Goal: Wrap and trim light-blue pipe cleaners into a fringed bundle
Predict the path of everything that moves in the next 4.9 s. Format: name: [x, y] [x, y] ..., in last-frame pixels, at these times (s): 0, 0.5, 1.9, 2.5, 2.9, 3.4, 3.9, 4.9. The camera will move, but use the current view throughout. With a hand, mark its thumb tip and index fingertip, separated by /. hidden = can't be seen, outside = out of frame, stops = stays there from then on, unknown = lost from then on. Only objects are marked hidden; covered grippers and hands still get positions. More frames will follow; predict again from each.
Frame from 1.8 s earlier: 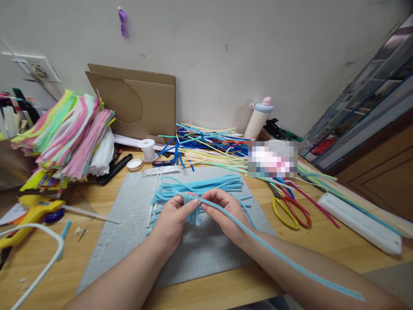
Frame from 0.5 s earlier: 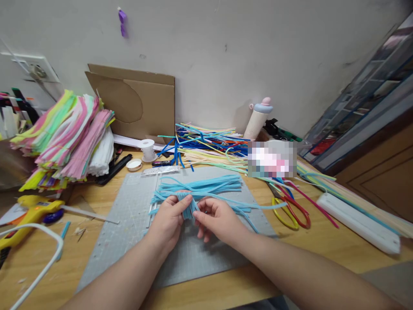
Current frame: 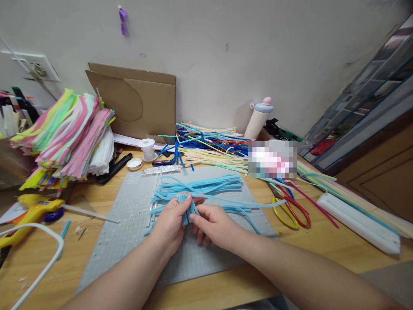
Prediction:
light-blue wrapped pipe cleaner bundle: [187, 208] [190, 207] [194, 195] [192, 197] [188, 196] [187, 197] [186, 197] [183, 197]
left hand: [195, 195]/[201, 199] [196, 193]/[203, 197] [201, 201]/[201, 202] [202, 202]/[197, 206] [198, 198]/[191, 204] [201, 200]/[197, 208] [198, 199]/[194, 205] [197, 199]/[193, 206]
right hand: [189, 216]/[192, 225] [190, 213]/[193, 234] [200, 201]/[204, 206] [198, 205]/[203, 211] [198, 205]/[201, 209] [196, 208]/[198, 213] [195, 206]/[198, 210] [193, 205]/[194, 209]

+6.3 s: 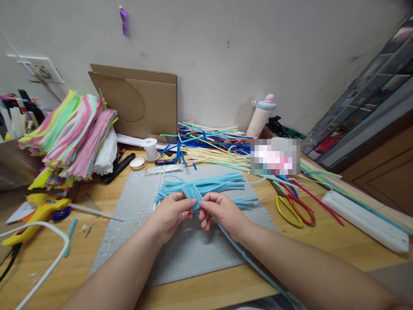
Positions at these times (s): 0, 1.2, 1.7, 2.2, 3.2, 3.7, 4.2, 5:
light-blue wrapped pipe cleaner bundle: [192, 195] [188, 197] [187, 198] [188, 198] [194, 202] [184, 195] [186, 197] [190, 202]
left hand: [200, 201]/[191, 204] [201, 199]/[191, 206] [200, 199]/[193, 206] [200, 200]/[194, 208] [203, 206]/[200, 214] [194, 195]/[188, 204] [197, 199]/[190, 208] [199, 205]/[192, 214]
right hand: [199, 201]/[203, 207] [196, 206]/[193, 216] [196, 209]/[199, 211] [198, 210]/[199, 212] [201, 213]/[204, 213] [199, 213]/[197, 206] [200, 213]/[197, 214] [212, 199]/[213, 197]

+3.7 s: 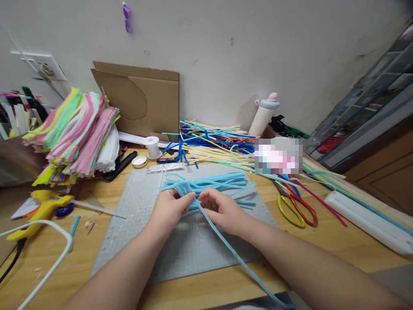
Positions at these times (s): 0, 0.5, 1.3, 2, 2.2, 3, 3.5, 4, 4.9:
light-blue wrapped pipe cleaner bundle: [186, 193] [188, 195] [192, 200] [201, 212] [202, 213] [202, 203] [202, 201] stops
left hand: [196, 193]/[190, 202] [199, 197]/[192, 207] [201, 203]/[194, 212] [207, 219]/[206, 223] [210, 219]/[211, 222] [216, 218]/[212, 221] [216, 216]/[211, 223] [215, 216]/[211, 224] [215, 216]/[212, 219]
right hand: [201, 211]/[198, 204] [202, 211]/[199, 212] [214, 198]/[216, 195] [204, 202]/[206, 203] [203, 204]/[207, 206] [208, 193]/[209, 199] [209, 188]/[212, 194] [211, 186]/[215, 190] [209, 191]/[209, 199]

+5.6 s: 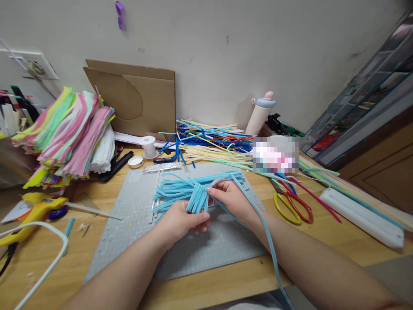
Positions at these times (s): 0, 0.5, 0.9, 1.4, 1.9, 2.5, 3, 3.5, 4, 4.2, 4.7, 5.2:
light-blue wrapped pipe cleaner bundle: [198, 200] [199, 209] [198, 208] [200, 209] [199, 208] [197, 207] [190, 200] [193, 195] [191, 195] [193, 197] stops
left hand: [213, 217]/[209, 221] [209, 203]/[207, 205] [210, 206]/[209, 208] [209, 210]/[208, 208] [205, 213]/[206, 208] [204, 208]/[205, 206] [193, 198]/[195, 197] [197, 194]/[195, 193] [200, 195]/[197, 195] [200, 197]/[197, 196] [199, 198]/[196, 200] [201, 200]/[199, 202]
right hand: [205, 189]/[206, 197] [203, 196]/[205, 201] [203, 196]/[205, 196] [205, 193]/[207, 195] [203, 195]/[207, 196] [203, 197]/[206, 199] [209, 197]/[209, 197] [213, 208]/[209, 204] [197, 205]/[200, 198] [198, 206]/[202, 205] [200, 204]/[202, 204] [200, 208]/[202, 210]

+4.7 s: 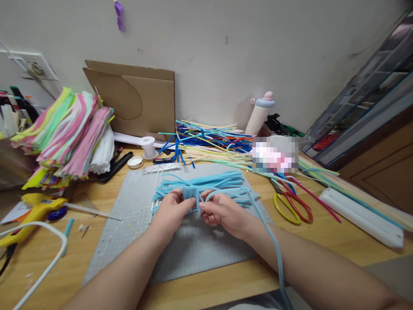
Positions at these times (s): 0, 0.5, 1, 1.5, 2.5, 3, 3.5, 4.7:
light-blue wrapped pipe cleaner bundle: [192, 197] [194, 196] [191, 200] [189, 198] [193, 202] [193, 204] [194, 206] [190, 205]
left hand: [199, 198]/[195, 200] [201, 201]/[198, 203] [204, 199]/[198, 198] [198, 193]/[195, 195] [202, 197]/[205, 196] [200, 195]/[204, 195] [202, 196]/[204, 198] [199, 194]/[199, 194]
right hand: [199, 204]/[201, 204] [200, 208]/[201, 211] [198, 210]/[200, 210] [201, 201]/[201, 213] [201, 201]/[204, 203] [199, 199]/[200, 204] [201, 202]/[201, 203] [195, 201]/[197, 199]

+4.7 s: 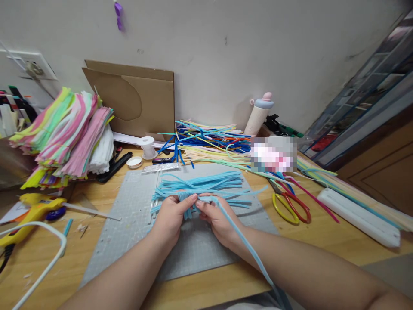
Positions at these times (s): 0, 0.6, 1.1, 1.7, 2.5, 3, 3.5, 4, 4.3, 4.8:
light-blue wrapped pipe cleaner bundle: [189, 205] [186, 199] [187, 200] [186, 198] [193, 201] [193, 200] [197, 199] [196, 203] stops
left hand: [198, 194]/[198, 194] [194, 190]/[193, 192] [197, 194]/[195, 197] [197, 195]/[195, 201] [205, 205]/[202, 214] [208, 204]/[204, 203] [204, 200]/[207, 203] [207, 202]/[203, 202] [205, 201]/[200, 196] [203, 199]/[202, 198]
right hand: [194, 201]/[196, 199] [197, 202]/[199, 202] [193, 206]/[195, 210] [192, 208]/[196, 211] [204, 197]/[203, 195] [204, 196]/[201, 197] [204, 192]/[202, 193] [203, 195]/[203, 199] [201, 198]/[201, 202] [203, 198]/[200, 200]

